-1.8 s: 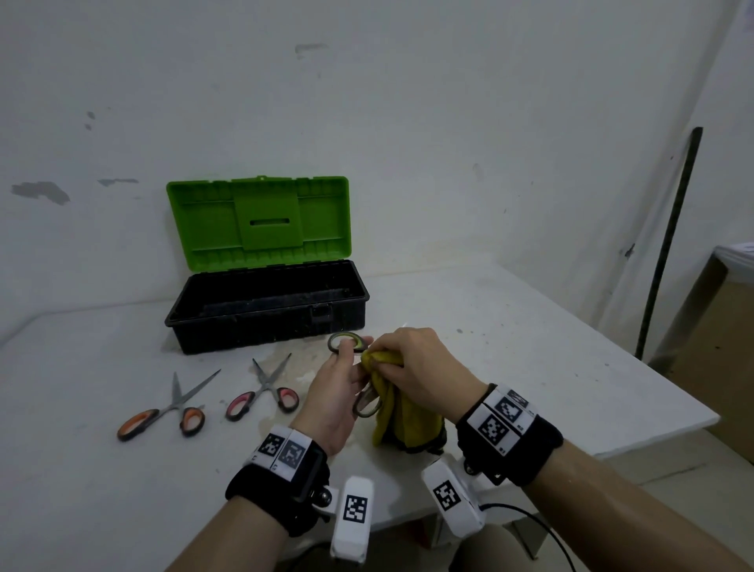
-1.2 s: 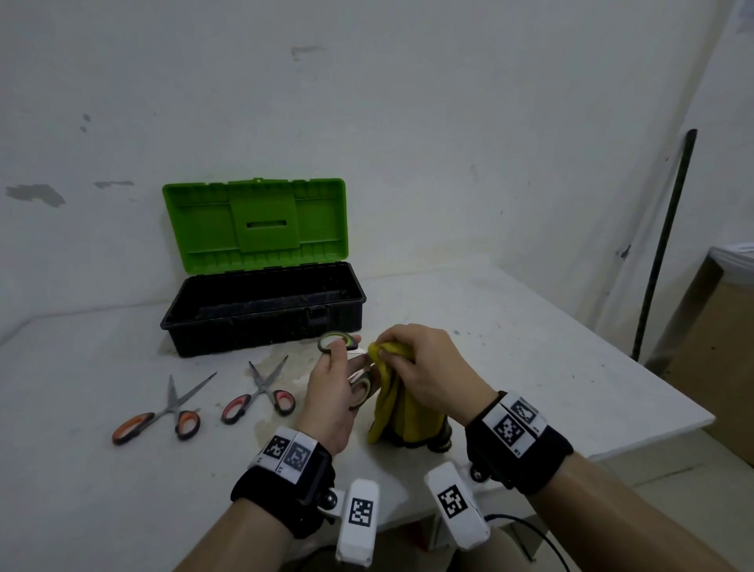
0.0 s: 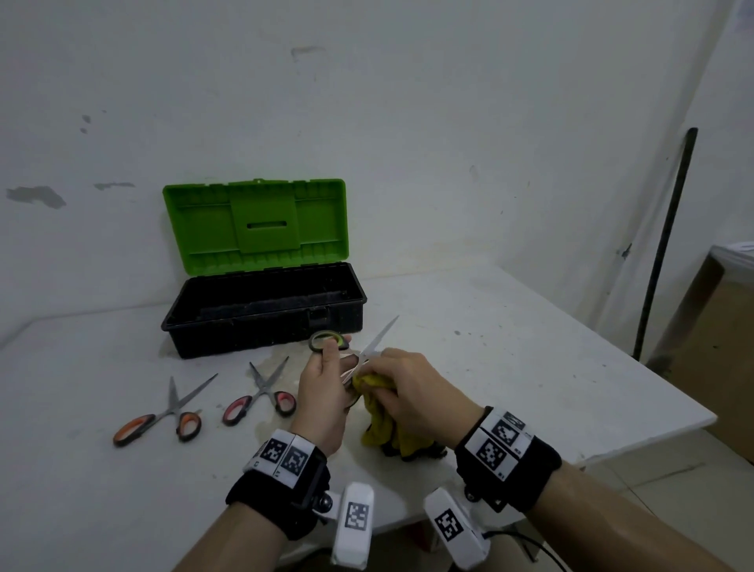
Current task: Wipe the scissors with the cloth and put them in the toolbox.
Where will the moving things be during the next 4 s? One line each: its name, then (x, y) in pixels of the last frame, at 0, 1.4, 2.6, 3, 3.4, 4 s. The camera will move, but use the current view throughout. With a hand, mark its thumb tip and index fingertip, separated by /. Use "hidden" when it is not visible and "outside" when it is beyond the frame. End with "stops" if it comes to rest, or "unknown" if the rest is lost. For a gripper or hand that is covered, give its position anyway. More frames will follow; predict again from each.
green-handled scissors: (357, 357) (349, 338) (355, 330) (349, 326) (337, 317) (319, 265)
yellow and black cloth: (389, 425) (424, 367) (405, 372) stops
left hand: (330, 340)/(352, 341) (318, 328)/(344, 333) (312, 341)/(321, 337) (332, 354)/(336, 354) (332, 348)/(337, 348) (244, 267)/(244, 266)
right hand: (369, 382)/(354, 375) (422, 322)/(420, 322) (369, 342)/(370, 353) (356, 334)/(357, 341) (337, 335)/(355, 337) (318, 278)/(338, 291)

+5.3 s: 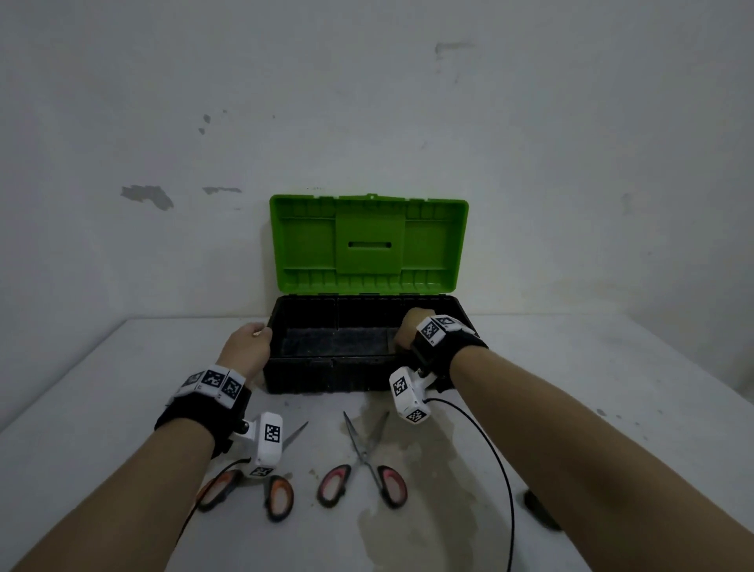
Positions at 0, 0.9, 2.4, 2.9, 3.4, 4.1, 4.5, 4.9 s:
red-handled scissors: (363, 458) (375, 474) (512, 477) (530, 494) (527, 491) (536, 485) (542, 491) (535, 492)
yellow and black cloth: (540, 509) (562, 472) (541, 505) (565, 486) (568, 491) (562, 505) (568, 506) (568, 513)
left hand: (267, 331)/(263, 327) (369, 452)/(350, 475) (504, 464)/(504, 485) (521, 476)/(517, 497) (516, 473)/(511, 503) (522, 470)/(522, 497) (532, 482)/(530, 509) (526, 483)/(523, 507)
right hand: (401, 354)/(410, 355) (584, 446)/(583, 447) (543, 462)/(537, 447) (573, 420)/(555, 428) (564, 419)/(549, 430) (553, 458)/(540, 445) (569, 447)/(552, 439) (559, 454)/(546, 455)

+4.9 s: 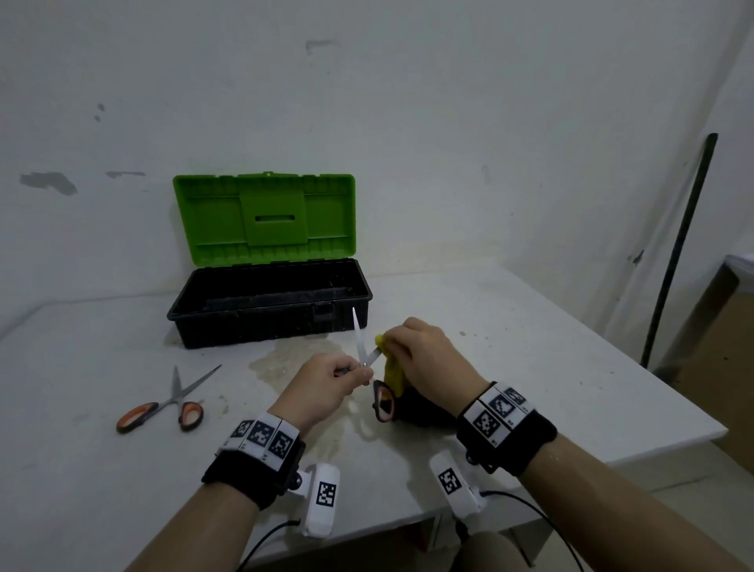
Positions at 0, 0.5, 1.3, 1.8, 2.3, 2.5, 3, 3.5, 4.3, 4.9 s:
red-handled scissors: (366, 364) (364, 372) (359, 367) (362, 358) (347, 351) (345, 356) (355, 356) (359, 354) stops
left hand: (369, 366)/(367, 382) (369, 372)/(365, 386) (351, 375)/(350, 380) (354, 358)/(347, 353) (333, 332)/(339, 340) (341, 340)/(344, 349) (350, 346)/(356, 359) stops
right hand: (386, 340)/(383, 345) (393, 331)/(393, 339) (393, 325)/(391, 333) (383, 340)/(375, 346) (378, 340)/(372, 343) (380, 333)/(371, 327) (380, 318)/(377, 325) (399, 309)/(393, 312) (391, 322)/(383, 325) (402, 310)/(395, 313)

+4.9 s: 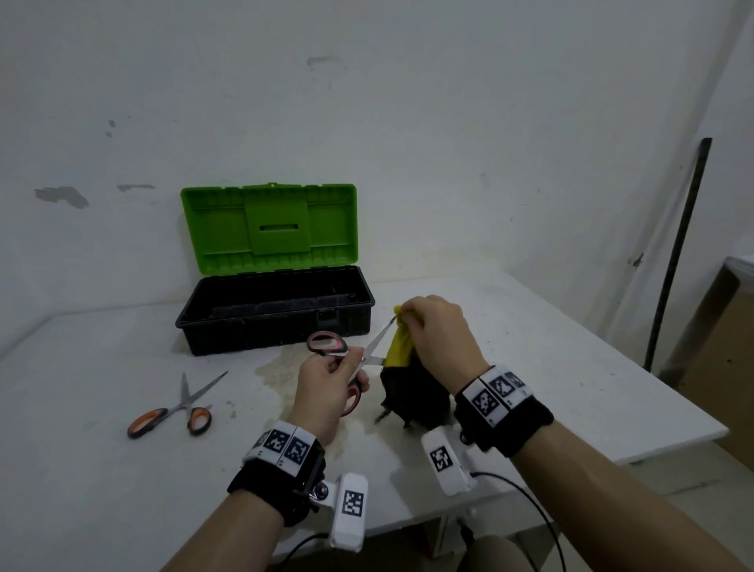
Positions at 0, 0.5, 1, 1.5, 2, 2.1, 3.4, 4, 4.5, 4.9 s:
red-handled scissors: (365, 357) (365, 358) (361, 358) (364, 356) (360, 359) (370, 360) (357, 375) (361, 369) (359, 376) (356, 382)
yellow and black cloth: (406, 372) (405, 376) (396, 385) (398, 392) (395, 398) (399, 390) (402, 420) (405, 405) (405, 422) (401, 421)
left hand: (359, 348)/(364, 361) (359, 347)/(368, 363) (360, 346)/(366, 362) (361, 347)/(370, 358) (365, 348)/(373, 361) (366, 350)/(374, 363) (343, 346)/(374, 355) (335, 343)/(367, 356) (343, 351)/(371, 362) (339, 346)/(371, 361)
right hand: (404, 314)/(397, 317) (395, 315)/(390, 324) (379, 340)/(372, 347) (382, 341)/(375, 350) (379, 337)/(372, 344) (389, 327)/(384, 334) (369, 361)/(358, 366) (387, 345)/(378, 351) (374, 368)/(365, 369) (373, 372)/(366, 381)

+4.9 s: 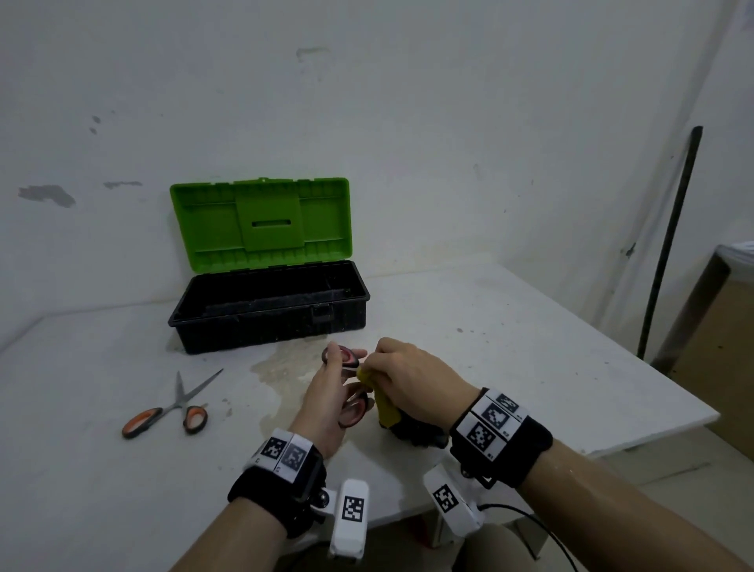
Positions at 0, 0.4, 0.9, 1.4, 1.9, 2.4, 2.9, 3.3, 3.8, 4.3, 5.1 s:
red-handled scissors: (352, 377) (352, 377) (358, 372) (355, 377) (356, 374) (351, 355) (356, 366) (362, 369) stops
yellow and black cloth: (398, 415) (387, 424) (396, 422) (397, 425) (414, 404) (412, 396) (416, 396) (408, 396) (407, 398) (413, 371) (415, 383)
left hand: (335, 341)/(367, 356) (334, 347)/(367, 360) (345, 347)/(370, 363) (342, 351)/(368, 366) (323, 331)/(353, 359) (348, 349)/(351, 356) (354, 358)/(344, 353) (359, 355)/(361, 363) (367, 364)/(365, 370) (376, 373)/(358, 373) (372, 372)/(357, 375)
right hand: (369, 367)/(363, 375) (362, 386)/(353, 392) (361, 376)/(372, 383) (362, 377)/(367, 383) (387, 342)/(389, 349) (395, 336)/(396, 346) (406, 332)/(404, 341) (389, 352)/(380, 344) (374, 356)/(365, 351) (388, 328)/(385, 326) (390, 330)/(387, 330)

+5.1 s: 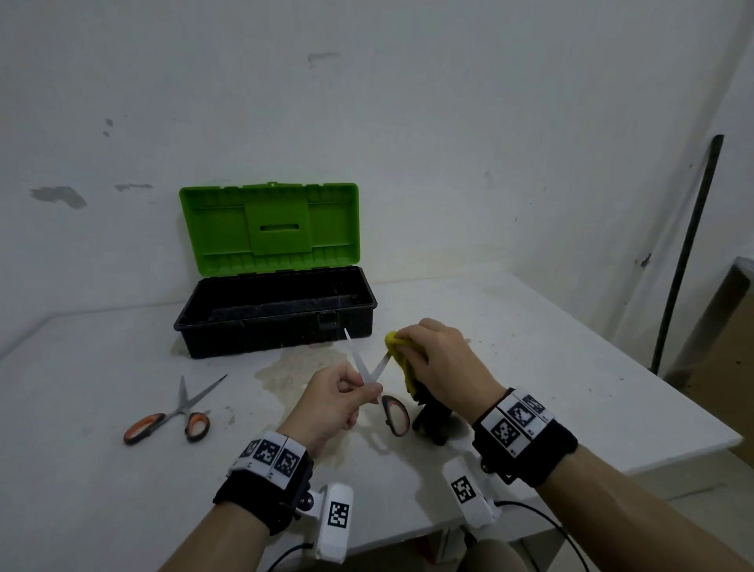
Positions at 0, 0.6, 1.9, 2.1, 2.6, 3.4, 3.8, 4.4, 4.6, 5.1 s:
red-handled scissors: (370, 381) (382, 382) (373, 390) (378, 387) (366, 370) (358, 357) (366, 366) stops
yellow and black cloth: (422, 397) (419, 402) (433, 402) (425, 409) (420, 402) (399, 410) (425, 384) (415, 387) (410, 401) (413, 384)
left hand: (377, 384)/(362, 387) (385, 384)/(368, 386) (365, 399)/(374, 393) (373, 392)/(378, 380) (368, 359)/(363, 354) (361, 346)/(372, 363) (362, 353)/(366, 367) (363, 356)/(366, 364) (371, 356)/(375, 365) (369, 354)/(374, 362)
right hand: (397, 341)/(394, 341) (395, 360)/(394, 357) (410, 343)/(411, 347) (399, 354)/(400, 360) (400, 349)/(401, 352) (375, 355)/(374, 356) (421, 318)/(416, 321) (399, 337)/(394, 340) (392, 346)/(389, 351) (407, 327)/(405, 329)

